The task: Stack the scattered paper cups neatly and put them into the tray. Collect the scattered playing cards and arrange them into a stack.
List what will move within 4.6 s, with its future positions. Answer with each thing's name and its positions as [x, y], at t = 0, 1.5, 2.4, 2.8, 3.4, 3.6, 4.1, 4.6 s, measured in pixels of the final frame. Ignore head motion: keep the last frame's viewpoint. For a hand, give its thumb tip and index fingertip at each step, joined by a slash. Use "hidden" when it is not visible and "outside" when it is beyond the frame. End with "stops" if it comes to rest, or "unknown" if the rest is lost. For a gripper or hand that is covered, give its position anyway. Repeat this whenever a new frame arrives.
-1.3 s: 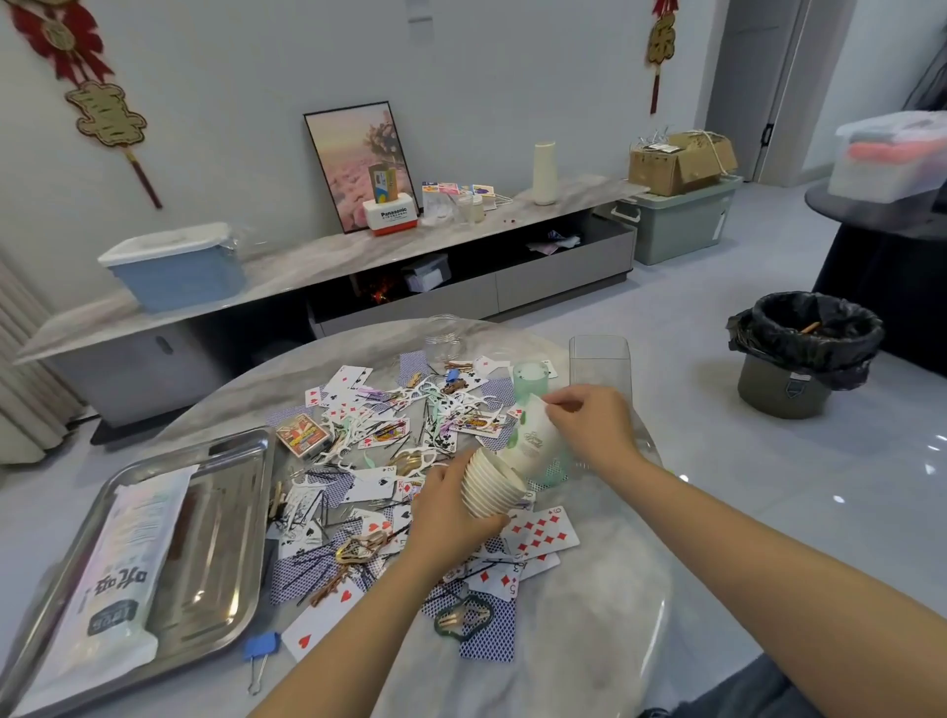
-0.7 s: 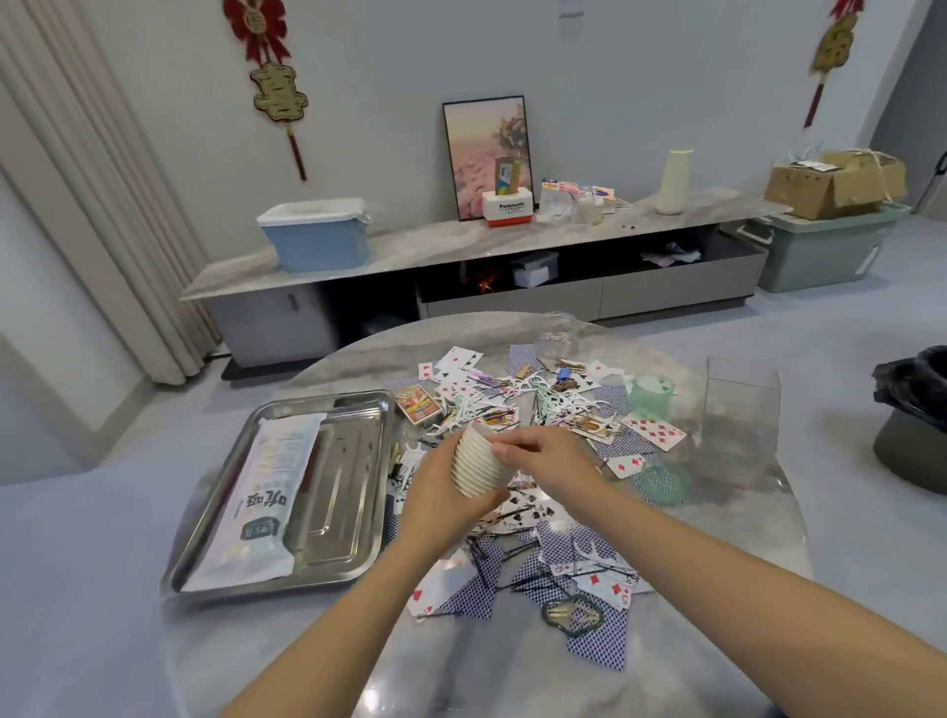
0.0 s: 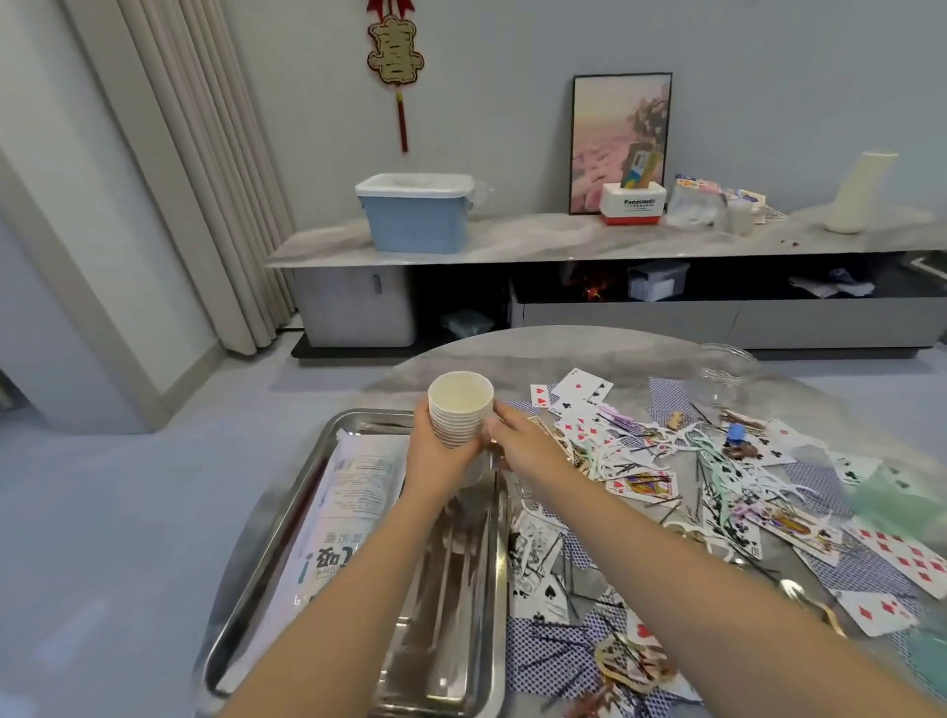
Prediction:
red and yellow playing card box: hidden [482, 571] [439, 633] stops
left hand: [494, 431]/[447, 392] [454, 538]/[465, 539] outside outside outside outside/[675, 717] outside outside
right hand: [484, 413]/[481, 393] [556, 578]/[549, 532] outside outside outside outside outside outside

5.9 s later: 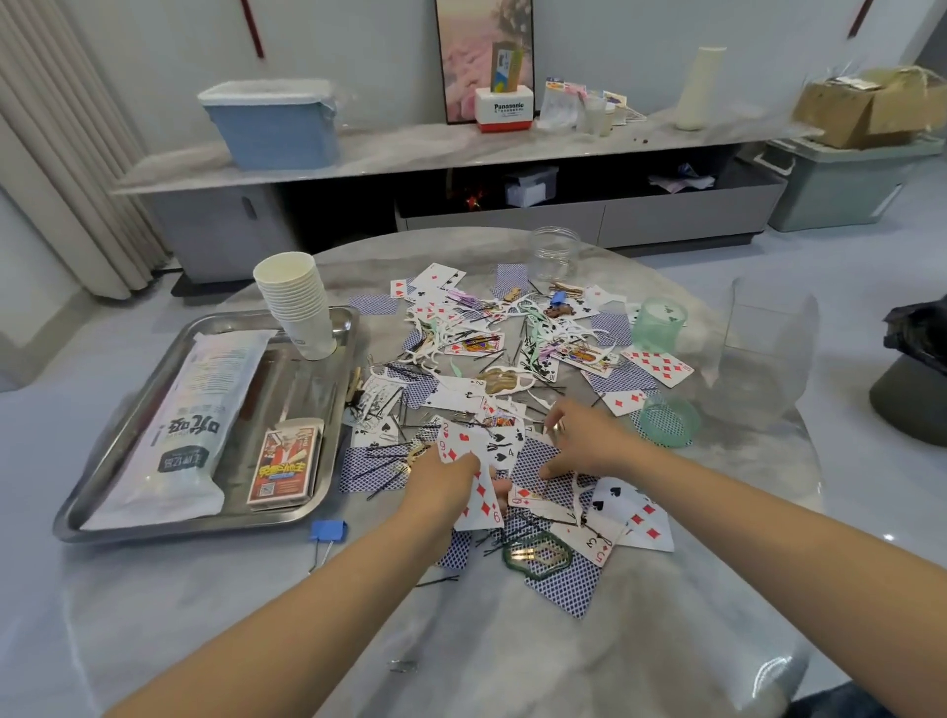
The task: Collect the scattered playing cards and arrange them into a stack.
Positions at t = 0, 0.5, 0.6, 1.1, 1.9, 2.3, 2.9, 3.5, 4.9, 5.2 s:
stack of playing cards with two of hearts: [468, 474] [458, 459] [459, 458] [464, 451] [445, 459] [423, 419] [442, 437] [460, 452] [485, 478] [492, 492]
ten of diamonds card: [478, 497] [468, 482] [468, 480] hidden hidden hidden hidden hidden hidden hidden
red face card: hidden [541, 482] [541, 482] [541, 482] [544, 453] [524, 374] [452, 447] [464, 476] hidden hidden
spades playing card: hidden hidden hidden hidden [604, 508] [604, 508] [560, 474] [546, 433] [490, 501] [496, 517]
bunch of diamond and club cards: [607, 523] [607, 523] [607, 523] [607, 523] [607, 523] [607, 523] [607, 523] [607, 523] [564, 509] [564, 518]
left hand: [474, 461]/[474, 443] [469, 395]/[487, 425] [468, 407]/[487, 425] [479, 430]/[475, 422] [447, 436]/[455, 431] [452, 386]/[448, 394] [445, 427]/[459, 405] [480, 422]/[491, 427] [492, 474]/[513, 459] [500, 487]/[521, 476]
right hand: [535, 474]/[545, 430] [484, 437]/[472, 424] [496, 449]/[465, 429] [487, 444]/[470, 427] [535, 458]/[552, 443] [523, 365]/[518, 361] [543, 450]/[512, 426] [548, 426]/[544, 416] [543, 550]/[560, 467] [545, 555]/[563, 493]

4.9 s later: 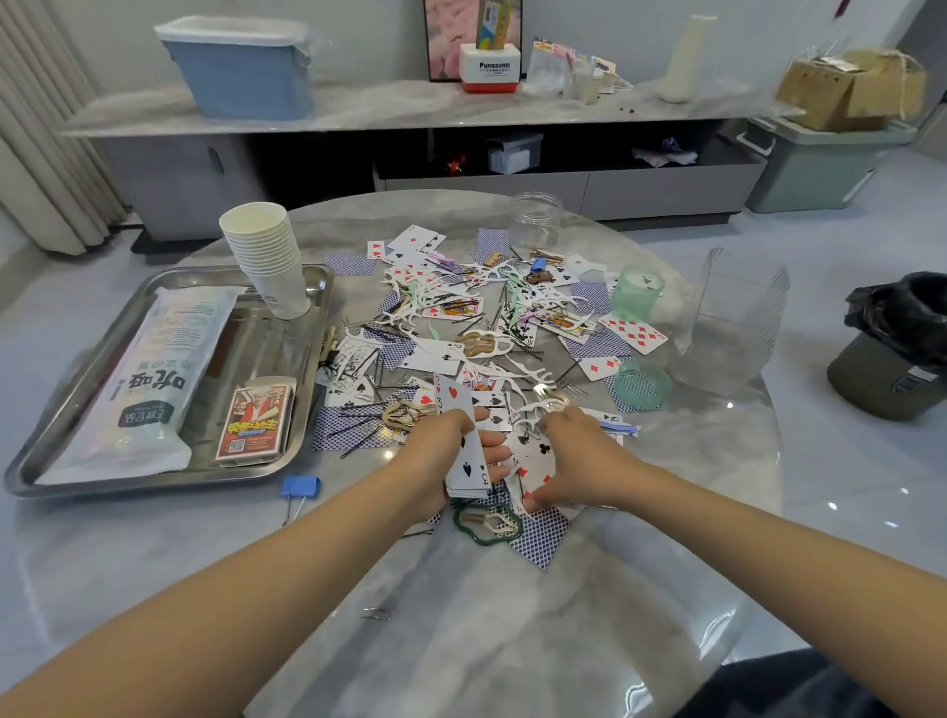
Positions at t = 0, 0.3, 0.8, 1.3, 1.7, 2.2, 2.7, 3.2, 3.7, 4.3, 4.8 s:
stack of playing cards with two of hearts: [462, 437] [468, 450] [468, 455] [456, 440] [461, 421] [492, 416] [500, 436] [468, 460] [464, 459] [466, 430] [447, 439]
spades playing card: [466, 459] [471, 474] [469, 481] [458, 461] [465, 442] hidden hidden hidden hidden hidden hidden
bunch of diamond and club cards: [539, 468] [537, 476] [564, 501] [544, 432] [545, 415] [497, 408] hidden hidden hidden hidden hidden
black face card: hidden hidden hidden hidden hidden hidden [562, 426] [570, 429] [582, 447] [472, 434] [450, 444]
blue-backed playing card: [539, 534] [539, 534] [539, 534] [539, 534] [539, 534] [539, 534] [539, 534] [539, 534] [539, 534] [539, 534] [540, 495]
long blue hair clip: [616, 428] [616, 428] [616, 428] hidden hidden hidden [583, 415] [572, 473] [572, 473] [572, 473] hidden
left hand: [468, 432]/[490, 418] [476, 445]/[497, 435] [478, 449]/[499, 440] [461, 429]/[479, 417] [492, 364]/[499, 395] [494, 397]/[501, 378] [501, 439]/[521, 380] [461, 421]/[480, 390] [461, 417]/[473, 390] [467, 389]/[468, 362] [447, 400]/[454, 375]
right hand: [516, 506]/[536, 428] [518, 511]/[538, 453] [529, 500]/[560, 463] [549, 433]/[566, 415] [531, 383]/[534, 380] [515, 433]/[496, 385] [587, 418]/[569, 393] [554, 427]/[557, 409] [570, 449]/[593, 425] [480, 433]/[500, 436] [538, 495]/[520, 425]

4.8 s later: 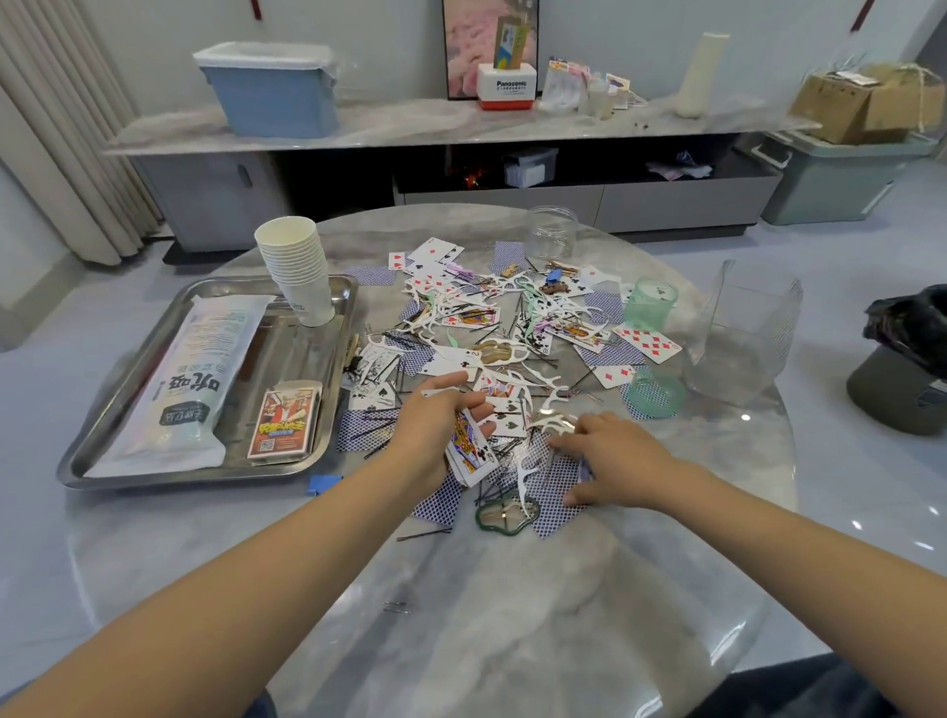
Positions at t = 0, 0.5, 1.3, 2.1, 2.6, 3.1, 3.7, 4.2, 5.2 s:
stack of playing cards with two of hearts: [466, 441] [467, 442] [471, 450] [476, 454] [479, 460] [479, 461] [482, 465] [486, 471] [380, 453]
black face card: [469, 446] [470, 446] [474, 454] [477, 459] [481, 464] [482, 464] [483, 468] [487, 474] hidden
blue-backed playing card: [556, 496] [561, 523] [553, 508] [557, 507] [576, 523] [566, 515] [578, 521] [544, 436] hidden
left hand: [467, 403]/[473, 379] [469, 402]/[478, 380] [470, 412]/[486, 392] [473, 417]/[490, 395] [483, 424]/[499, 401] [481, 423]/[497, 403] [484, 428]/[499, 405] [490, 383]/[495, 410] [356, 417]/[365, 374]
right hand: [554, 497]/[536, 430] [549, 519]/[548, 476] [518, 464]/[527, 453] [569, 516]/[543, 446] [577, 533]/[583, 480] [575, 521]/[575, 470] [576, 543]/[593, 475] [557, 435]/[540, 426] [452, 502]/[407, 464]

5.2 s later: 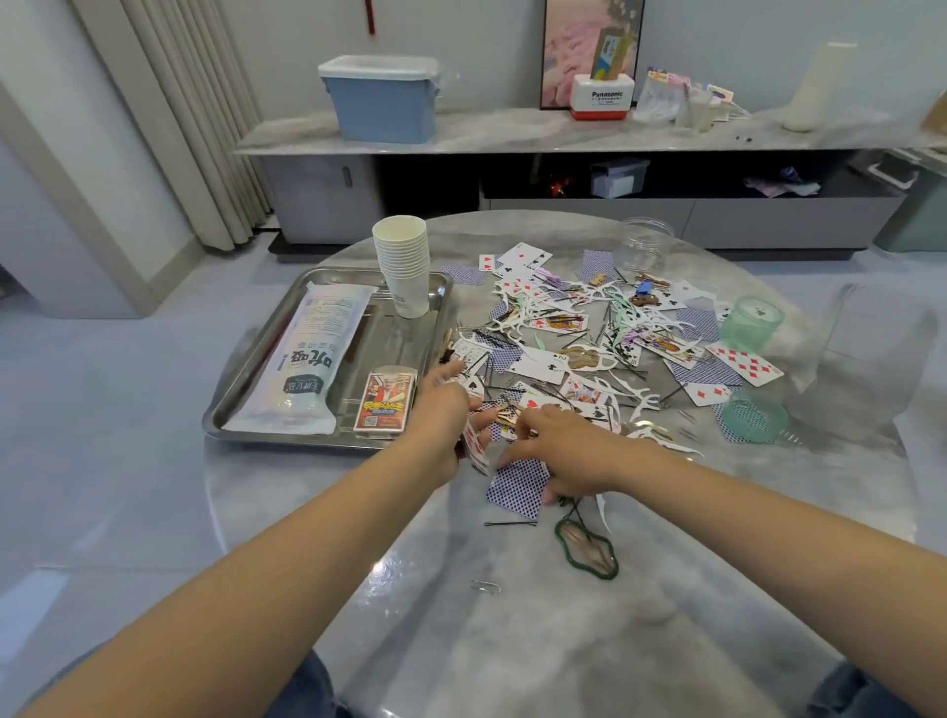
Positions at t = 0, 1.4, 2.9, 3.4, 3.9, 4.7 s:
stack of playing cards with two of hearts: [472, 441] [504, 422] [511, 441] [519, 413] [509, 423] [517, 427]
blue-backed playing card: [518, 486] [513, 419] hidden hidden hidden hidden
black-pipped playing card: hidden hidden [610, 411] [535, 406] hidden hidden
red queen card: hidden hidden hidden hidden [578, 443] [600, 426]
left hand: [455, 404]/[463, 366] [509, 344]/[505, 392] [511, 392]/[528, 394] [519, 379]/[528, 368] [517, 372]/[522, 366] [528, 371]/[527, 373]
right hand: [535, 497]/[493, 455] [502, 381]/[490, 398] [595, 398]/[622, 406] [554, 403]/[542, 407] [588, 458]/[564, 427] [604, 408]/[611, 401]

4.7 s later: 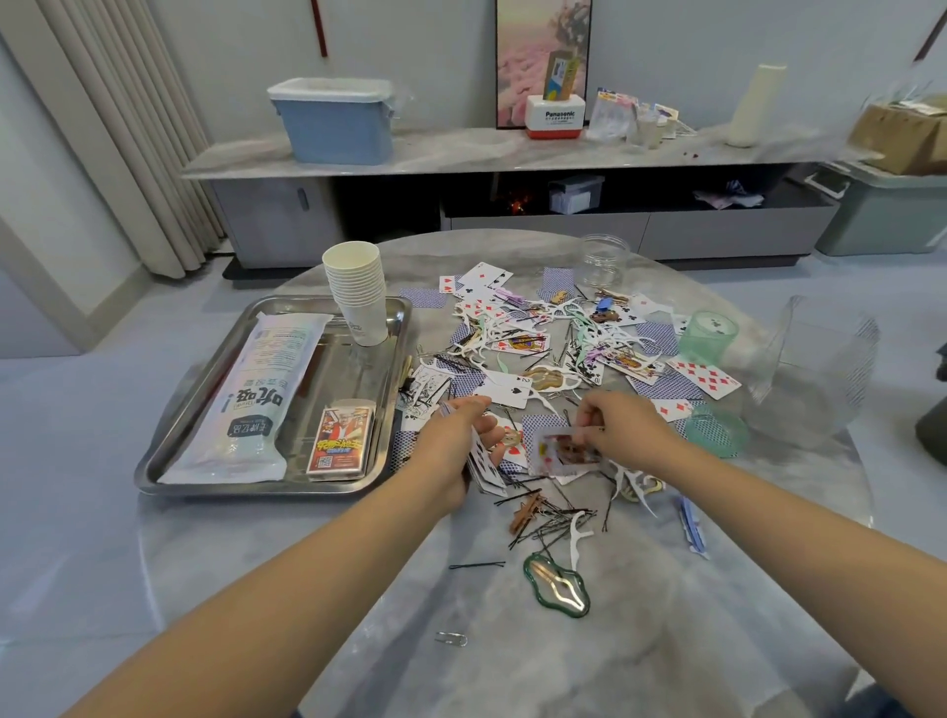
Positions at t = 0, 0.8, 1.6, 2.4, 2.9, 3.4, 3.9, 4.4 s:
stack of playing cards with two of hearts: [482, 459] [476, 450] [477, 456] [482, 455] [479, 452] [488, 440] [475, 447] [464, 457]
red queen card: [568, 452] [482, 461] hidden hidden hidden hidden hidden hidden
blue-backed playing card: [542, 435] [542, 440] [570, 451] hidden hidden hidden hidden hidden
ten of hearts card: hidden hidden hidden [546, 446] [558, 434] [539, 390] [475, 446] hidden
king of hearts card: hidden hidden [589, 489] [586, 484] [593, 482] [546, 469] [575, 472] [467, 463]
left hand: [490, 400]/[490, 402] [472, 424]/[480, 398] [479, 408]/[486, 405] [466, 426]/[478, 407] [465, 424]/[479, 405] [504, 369]/[517, 388] [480, 405]/[492, 377] [467, 426]/[478, 398]
right hand: [571, 433]/[578, 425] [543, 462]/[537, 435] [557, 441]/[576, 416] [556, 452]/[586, 445] [559, 446]/[589, 427] [538, 412]/[543, 417] [539, 419]/[557, 434] [522, 411]/[508, 401]

